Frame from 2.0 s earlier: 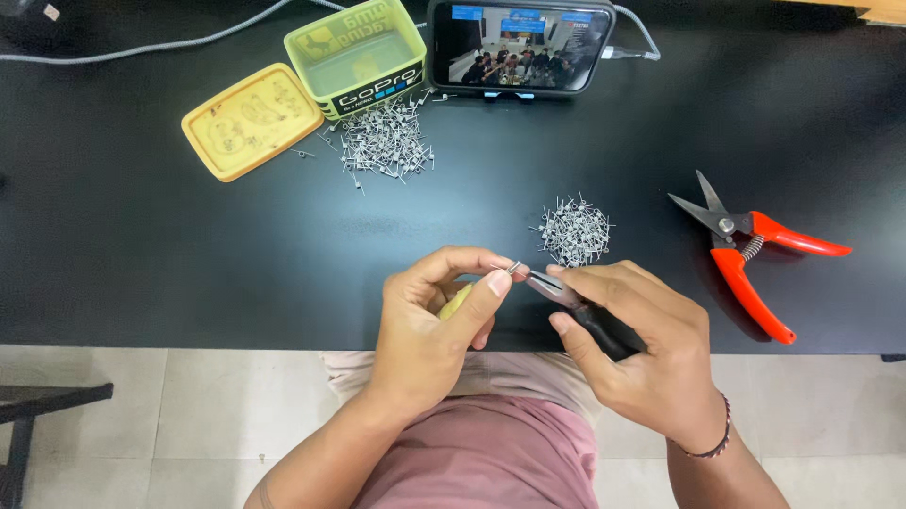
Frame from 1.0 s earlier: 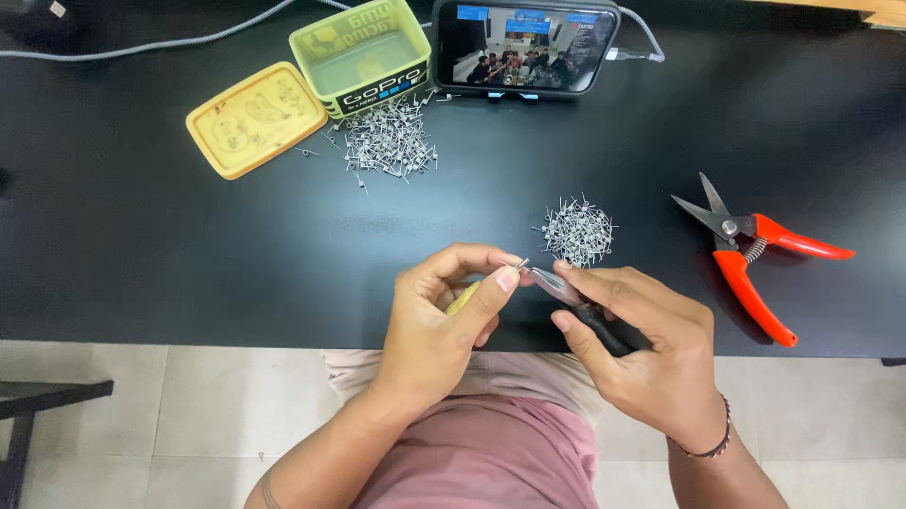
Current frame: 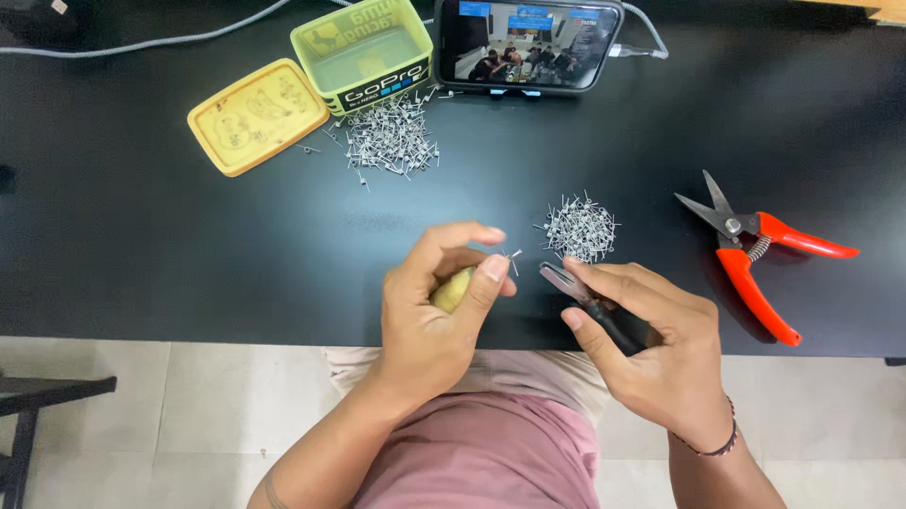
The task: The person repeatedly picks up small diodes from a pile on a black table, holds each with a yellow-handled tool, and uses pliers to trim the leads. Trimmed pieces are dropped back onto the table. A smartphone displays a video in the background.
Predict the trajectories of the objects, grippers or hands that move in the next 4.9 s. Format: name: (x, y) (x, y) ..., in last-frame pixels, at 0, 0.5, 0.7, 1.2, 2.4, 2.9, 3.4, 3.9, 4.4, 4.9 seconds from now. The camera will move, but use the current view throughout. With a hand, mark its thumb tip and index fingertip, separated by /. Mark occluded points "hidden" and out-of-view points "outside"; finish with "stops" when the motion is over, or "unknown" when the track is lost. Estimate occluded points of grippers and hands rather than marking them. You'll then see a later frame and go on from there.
black-handled pliers: (590, 301) (583, 300) (579, 300) (576, 298) (586, 309) (587, 304) (589, 307) (611, 303) (677, 272) (651, 257)
yellow-handled tool: (457, 288) (462, 290) (463, 293) (470, 280) (481, 317) (488, 296) (477, 299) (461, 287) (388, 234) (450, 267)
small diode with wire leads: (512, 260) (511, 251) (515, 254) (510, 245) (524, 272) (532, 262) (529, 267) (522, 252) (421, 192) (421, 189)
left hand: (501, 266)/(496, 241) (510, 280)/(513, 254) (514, 281)/(518, 255) (499, 253)/(502, 241) (501, 283)/(520, 273) (517, 279)/(524, 260) (525, 285)/(527, 254) (505, 259)/(518, 257) (414, 210)/(370, 132) (483, 252)/(474, 211)
right hand: (567, 308)/(570, 264) (557, 304)/(559, 267) (553, 304)/(555, 268) (554, 311)/(554, 272) (560, 315)/(556, 281) (564, 310)/(560, 276) (567, 311)/(562, 278) (588, 310)/(586, 269) (663, 271)/(657, 269) (628, 252)/(638, 262)

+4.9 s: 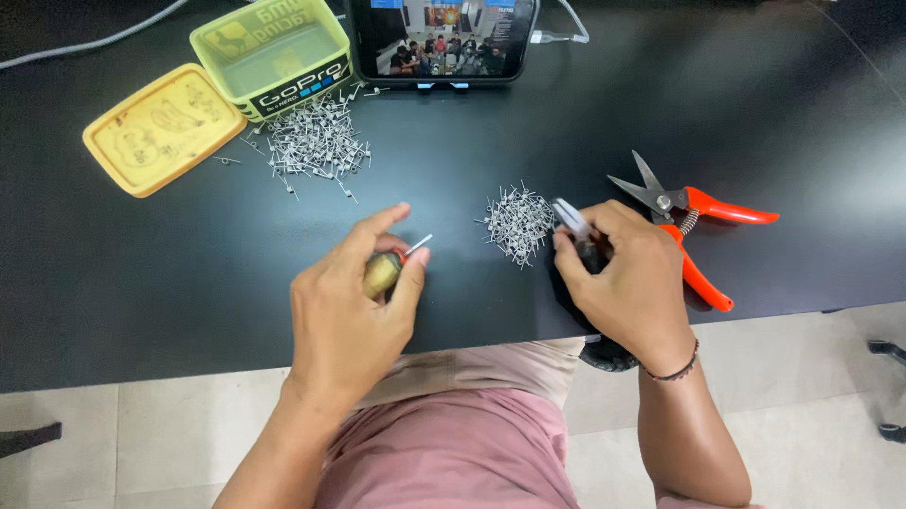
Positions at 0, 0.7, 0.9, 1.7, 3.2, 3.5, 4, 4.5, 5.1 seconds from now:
black-handled pliers: (586, 240) (587, 281) (570, 295) (516, 297) (516, 297) (513, 289) (520, 289) (526, 294) (530, 301)
yellow-handled tool: (385, 271) (463, 318) (445, 314) (397, 299) (397, 302) (400, 292) (415, 274) (404, 294) (414, 305)
small diode with wire leads: hidden (523, 276) (508, 275) (453, 264) (447, 258) (450, 246) (448, 240) (457, 255) (467, 271)
left hand: (418, 252)/(404, 211) (503, 305)/(517, 265) (492, 293)/(503, 266) (442, 274)/(451, 264) (446, 285)/(446, 258) (437, 264)/(440, 240) (432, 250)/(439, 241) (451, 279)/(447, 243) (459, 295)/(460, 268)
right hand: (564, 237)/(575, 247) (527, 277)/(532, 273) (516, 289)/(516, 273) (493, 305)/(484, 260) (488, 305)/(486, 259) (492, 301)/(486, 255) (501, 303)/(490, 258) (506, 306)/(496, 262) (510, 312)/(497, 271)

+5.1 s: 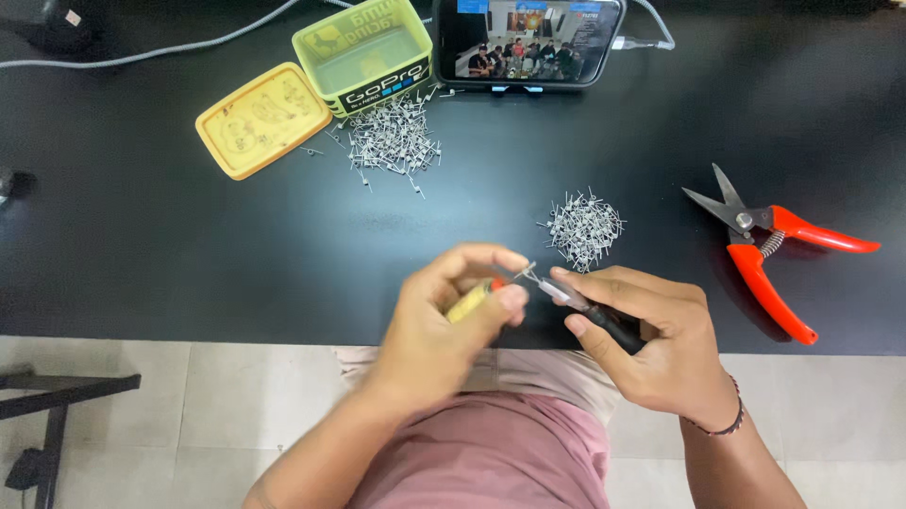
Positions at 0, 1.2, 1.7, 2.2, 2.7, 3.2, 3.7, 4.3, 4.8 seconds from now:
black-handled pliers: (590, 308) (596, 316) (615, 325) (604, 327) (607, 363) (669, 318) (620, 281) (624, 284) (636, 302)
yellow-handled tool: (473, 300) (476, 300) (474, 311) (474, 312) (471, 345) (397, 252) (430, 268) (463, 291) (530, 327)
small diode with wire leads: (528, 271) (533, 276) (529, 292) (531, 294) (528, 347) hidden hidden hidden hidden
left hand: (519, 295)/(521, 268) (523, 282)/(531, 276) (520, 304)/(523, 288) (518, 302)/(538, 289) (518, 340)/(521, 339) (426, 224)/(406, 165) (465, 249)/(465, 226) (507, 283)/(509, 254) (579, 315)/(592, 277)
right hand: (568, 317)/(559, 275) (573, 325)/(567, 279) (583, 327)/(588, 281) (573, 326)/(579, 285) (582, 372)/(575, 315) (646, 311)/(650, 279) (604, 278)/(614, 282) (610, 279)/(607, 279) (608, 281)/(610, 286)

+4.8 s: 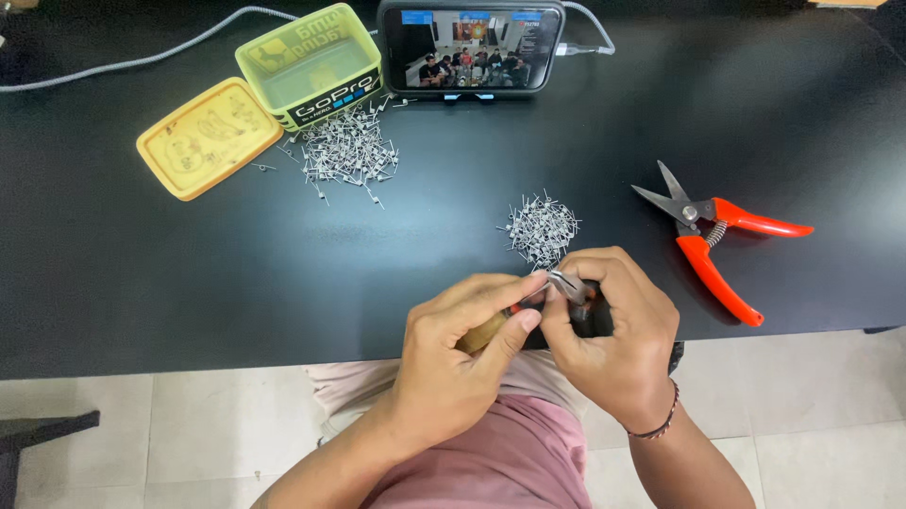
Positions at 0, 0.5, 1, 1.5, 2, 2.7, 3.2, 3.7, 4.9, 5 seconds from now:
black-handled pliers: (586, 298) (579, 302) (579, 309) (555, 306) (544, 310) (543, 310) (548, 310) (539, 307) stops
yellow-handled tool: (486, 331) (476, 332) (474, 332) (431, 306) (427, 307) (425, 308) (416, 306) (422, 307) (441, 275) (440, 276)
small diode with wire leads: (551, 280) (543, 285) (541, 294) (484, 277) (481, 276) (483, 275) (469, 273) (473, 268) (473, 244) (472, 244)
left hand: (532, 315)/(541, 277) (522, 319)/(532, 283) (523, 320)/(533, 284) (477, 286)/(479, 271) (474, 289)/(477, 276) (471, 278)/(466, 284) (456, 281)/(472, 266) (471, 292)/(473, 269) (456, 251)/(465, 240) (453, 249)/(465, 238)
right hand: (559, 280)/(561, 285) (553, 290)/(552, 295) (551, 297)/(552, 307) (536, 323)/(536, 293) (519, 316)/(517, 271) (520, 322)/(517, 274) (521, 317)/(521, 272) (514, 315)/(513, 270) (525, 313)/(515, 269) (525, 314)/(517, 271)

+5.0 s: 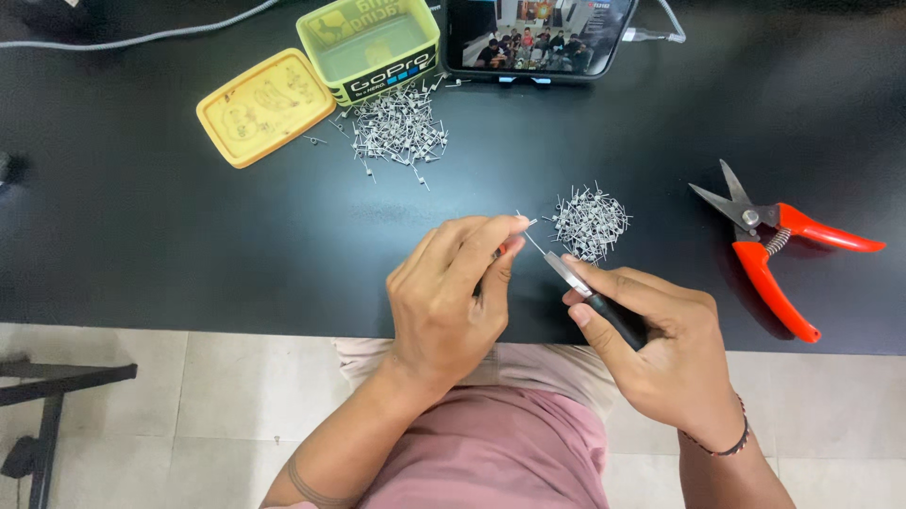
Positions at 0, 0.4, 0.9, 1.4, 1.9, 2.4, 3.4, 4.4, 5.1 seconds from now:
black-handled pliers: (593, 297) (600, 306) (600, 305) (603, 305) (603, 308) (600, 307) (651, 343) (634, 284) (695, 305)
yellow-handled tool: (493, 260) (472, 284) (488, 312) (497, 288) (505, 298) (483, 298) (491, 397) (425, 248) (549, 330)
small diode with wire leads: (525, 230) (529, 254) (534, 259) (541, 257) (546, 264) (539, 269) (520, 443) (396, 194) (396, 194)
left hand: (509, 234)/(523, 223) (517, 273)/(528, 253) (511, 276)/(529, 260) (531, 270)/(533, 254) (535, 273)/(535, 265) (529, 287)/(536, 267) (529, 451)/(539, 387) (458, 229)/(444, 177) (586, 328)/(606, 292)
right hand: (572, 307)/(567, 262) (581, 315)/(568, 272) (580, 313)/(566, 271) (583, 315)/(569, 273) (584, 318)/(568, 278) (579, 313)/(564, 276) (618, 347)/(617, 296) (615, 273)/(613, 269) (617, 298)/(634, 301)

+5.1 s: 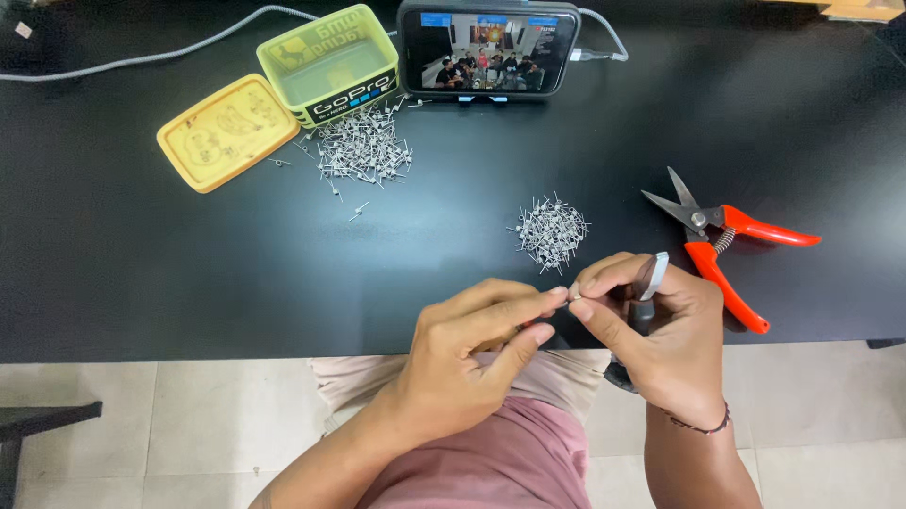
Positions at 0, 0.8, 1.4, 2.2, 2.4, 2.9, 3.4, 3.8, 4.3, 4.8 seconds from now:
black-handled pliers: (643, 301) (572, 310) (567, 310) (572, 305) (568, 306) (562, 307) (548, 295) (554, 299) (560, 302) (563, 309)
yellow-handled tool: (510, 334) (446, 301) (449, 302) (438, 297) (431, 294) (438, 295) (445, 292) (450, 280) (454, 311) (461, 300)
small diode with wire leads: (573, 296) (501, 271) (507, 276) (492, 268) (486, 260) (488, 254) (494, 251) (490, 246) (498, 263) (505, 263)
left hand: (544, 329)/(560, 293) (493, 282)/(497, 267) (493, 285)/(509, 271) (484, 276)/(465, 249) (477, 269)/(487, 256) (485, 278)/(490, 258) (481, 266)/(488, 243) (480, 256)/(473, 243) (477, 275)/(493, 263) (487, 275)/(493, 260)
right hand: (573, 299)/(588, 301) (546, 319)/(548, 268) (539, 317)/(540, 273) (549, 313)/(548, 268) (544, 313)/(545, 268) (536, 312)/(534, 271) (530, 310)/(527, 266) (535, 314)/(528, 270) (539, 315)/(530, 274) (543, 318)/(532, 276)

